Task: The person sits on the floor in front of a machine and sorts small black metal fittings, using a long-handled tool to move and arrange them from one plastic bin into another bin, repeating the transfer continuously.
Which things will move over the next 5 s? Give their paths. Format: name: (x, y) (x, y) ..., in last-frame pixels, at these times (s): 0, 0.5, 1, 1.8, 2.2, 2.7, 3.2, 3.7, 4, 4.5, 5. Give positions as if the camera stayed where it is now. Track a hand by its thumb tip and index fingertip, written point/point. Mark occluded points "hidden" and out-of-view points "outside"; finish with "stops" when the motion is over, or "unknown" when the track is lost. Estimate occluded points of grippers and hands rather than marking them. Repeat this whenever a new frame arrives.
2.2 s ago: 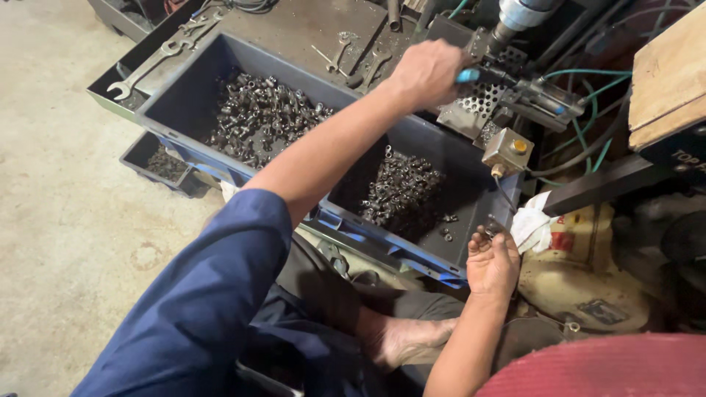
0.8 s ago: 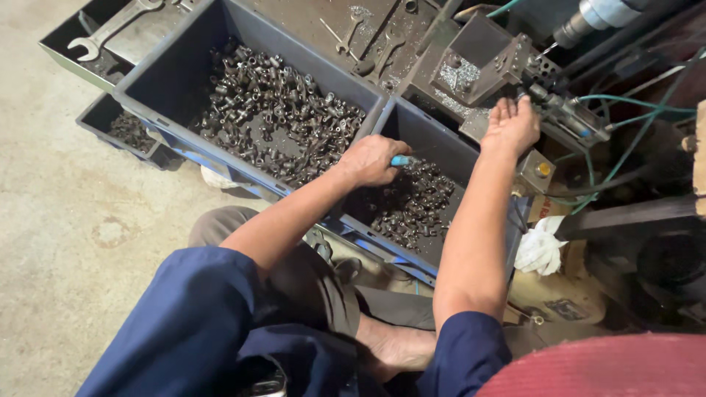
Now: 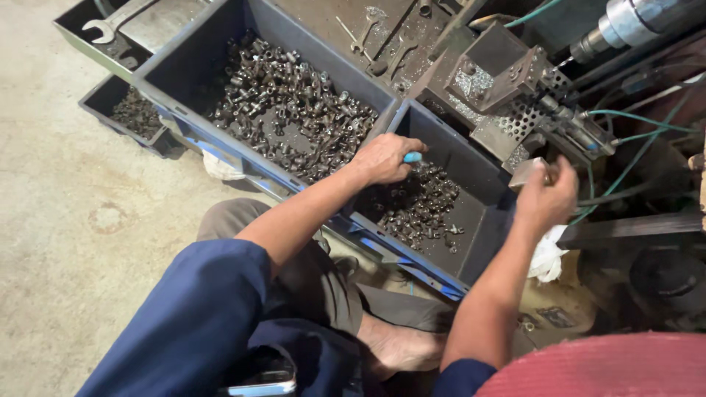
blue-handled screwdriver: (413, 157) (374, 110) (328, 84) (321, 73) (391, 181) (408, 181) (400, 182) (401, 172) (491, 108) (458, 125) (431, 139)
small black metal fitting: hidden hidden hidden hidden (428, 199) (460, 218) (487, 234) (510, 247) (509, 246) (503, 247) (502, 245)
left hand: (408, 162)/(424, 149) (375, 114)/(384, 99) (319, 110)/(314, 113) (339, 103)/(332, 83) (415, 198)/(419, 199) (403, 197)/(422, 180) (393, 200)/(415, 155) (400, 182)/(415, 167) (479, 114)/(490, 104) unknown
right hand: (539, 170)/(559, 162) (485, 224)/(527, 212) (464, 246)/(479, 241) (463, 241)/(474, 234) (418, 210)/(429, 193) (486, 220)/(497, 214) (491, 228)/(503, 223) (498, 246)/(511, 240) (499, 250)/(512, 247) (501, 255)/(507, 252) (501, 255)/(507, 252)

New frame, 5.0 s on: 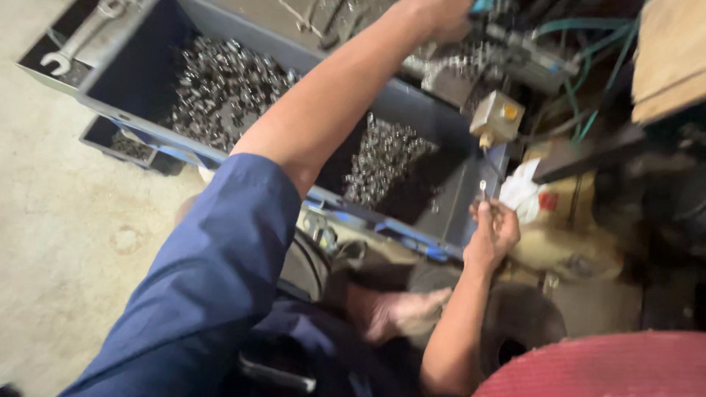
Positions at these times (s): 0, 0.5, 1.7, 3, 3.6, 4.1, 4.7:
blue-handled screwdriver: (384, 101) (366, 119) (371, 122) (375, 120) (374, 118) (370, 114) (209, 53)
small black metal fitting: (484, 195) (471, 147) (512, 27) hidden hidden hidden hidden
right hand: (484, 205)/(491, 201) (480, 148)/(484, 145) (512, 36)/(514, 29) (511, 110)/(531, 91) (456, 116)/(503, 92) (426, 193)/(448, 176) (430, 194)/(441, 183)

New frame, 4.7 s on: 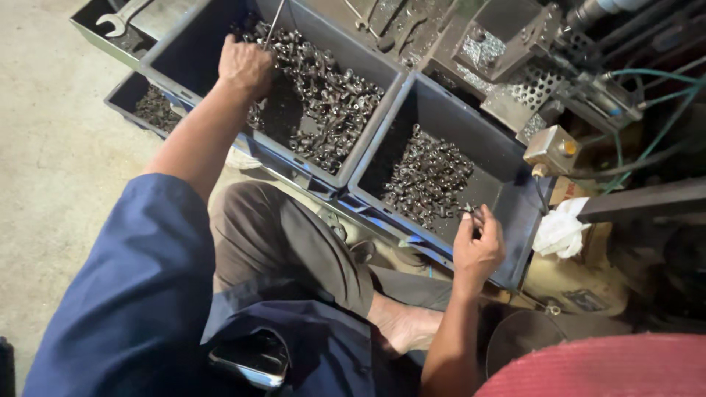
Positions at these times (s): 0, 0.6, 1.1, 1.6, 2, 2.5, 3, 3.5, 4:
blue-handled screwdriver: (268, 40) (268, 52) (269, 52) (263, 42) (244, 37) (252, 28) (477, 207) (483, 173) (561, 61)
left hand: (265, 69)/(266, 69) (268, 83)/(266, 86) (271, 82)/(268, 85) (267, 69)/(263, 68) (255, 63)/(250, 58) (263, 54)/(261, 49) (472, 211)/(487, 197) (476, 182)/(507, 143) (538, 51)/(538, 50)
right hand: (470, 215)/(483, 206) (469, 215)/(483, 206) (469, 215)/(481, 207) (467, 218)/(480, 208) (466, 217)/(479, 207) (469, 216)/(481, 206) (501, 218)/(487, 209) (495, 221)/(504, 213) (481, 219)/(484, 214)

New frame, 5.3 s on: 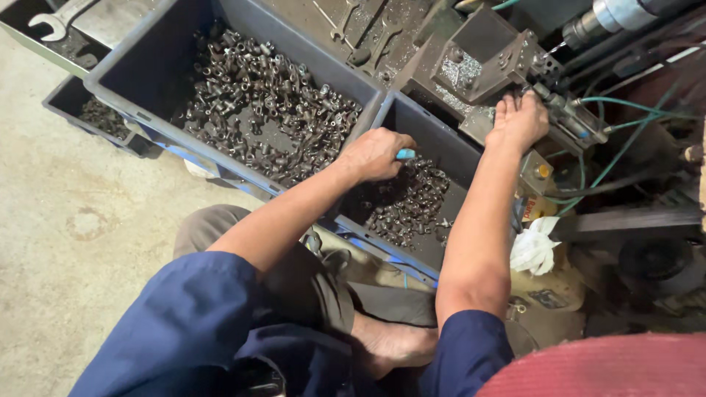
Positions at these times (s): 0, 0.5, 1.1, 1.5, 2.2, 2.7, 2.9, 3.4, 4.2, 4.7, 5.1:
blue-handled screwdriver: (405, 153) (408, 150) (405, 141) (375, 108) (258, 54) (252, 68) (253, 62) (251, 70) (269, 68) (453, 207) (459, 153)
left hand: (396, 162)/(412, 146) (397, 158)/(412, 142) (395, 150)/(412, 133) (376, 115)/(384, 97) (260, 90)/(256, 94) (260, 107)/(257, 102) (263, 98)/(259, 99) (264, 105)/(261, 103) (295, 103)/(286, 87) (459, 237)/(454, 219) (460, 159)/(475, 129)
right hand: (533, 84)/(532, 83) (517, 128)/(531, 113) (486, 207)/(526, 188) (451, 237)/(482, 227) (453, 242)/(459, 236) (470, 236)/(505, 223) (445, 233)/(478, 219) (443, 232)/(460, 219) (469, 234)/(487, 219) (447, 236)/(461, 219) (443, 231)/(451, 221)

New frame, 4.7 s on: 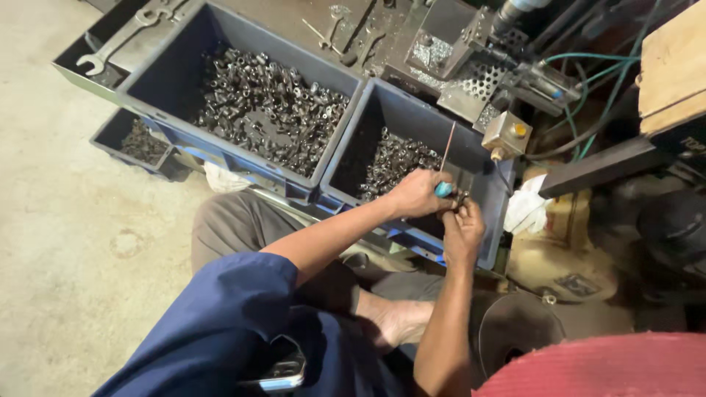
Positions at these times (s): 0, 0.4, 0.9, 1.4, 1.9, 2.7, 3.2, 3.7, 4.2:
blue-handled screwdriver: (443, 179) (440, 124) (498, 51) (380, 122) (392, 127) (394, 127) (393, 122) (381, 112) (297, 72)
small black metal fitting: (459, 198) (449, 199) (446, 200) (443, 200) (488, 96) hidden hidden hidden hidden
left hand: (453, 206)/(447, 191) (441, 130)/(451, 100) (480, 42)/(479, 40) (383, 126)/(388, 117) (383, 136)/(397, 122) (387, 133)/(400, 120) (383, 134)/(398, 118) (384, 120)/(391, 105) (290, 92)/(296, 88)
right hand: (445, 211)/(457, 193) (440, 206)/(448, 197) (440, 206)/(451, 192) (449, 206)/(452, 201) (498, 96)/(498, 92) (492, 77)/(501, 65) (505, 141)/(528, 130) (435, 199)/(452, 189) (436, 203)/(449, 193)

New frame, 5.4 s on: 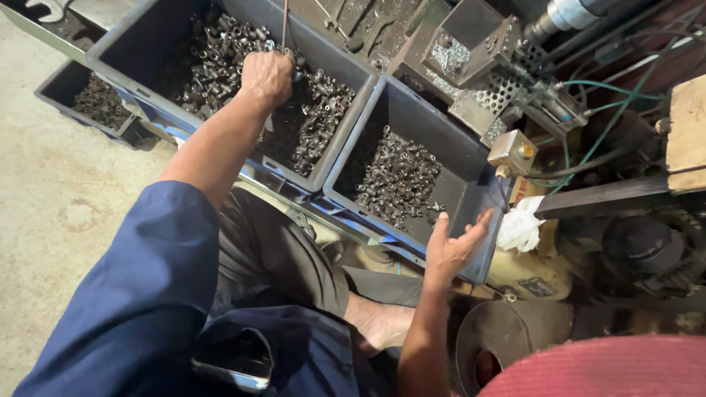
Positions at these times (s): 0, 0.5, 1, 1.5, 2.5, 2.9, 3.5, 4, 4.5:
blue-handled screwdriver: (284, 45) (370, 135) (433, 192) (430, 193) (492, 60) (388, 132) (394, 133) (395, 130) (396, 127)
small black metal fitting: hidden hidden (451, 208) (448, 213) (444, 208) (453, 198) (509, 80) hidden hidden
left hand: (284, 71)/(284, 71) (390, 150)/(377, 139) (446, 214)/(434, 202) (440, 211)/(441, 195) (479, 72)/(485, 63) (384, 136)/(394, 123) (385, 140)/(400, 124) (390, 137)/(403, 122) (388, 134)/(401, 118)
right hand: (445, 214)/(491, 207) (436, 215)/(451, 203) (439, 220)/(451, 203) (441, 218)/(447, 208) (452, 218)/(456, 210) (460, 205)/(463, 198) (520, 73)/(517, 74) (506, 83)/(516, 73) (516, 151)/(537, 141)

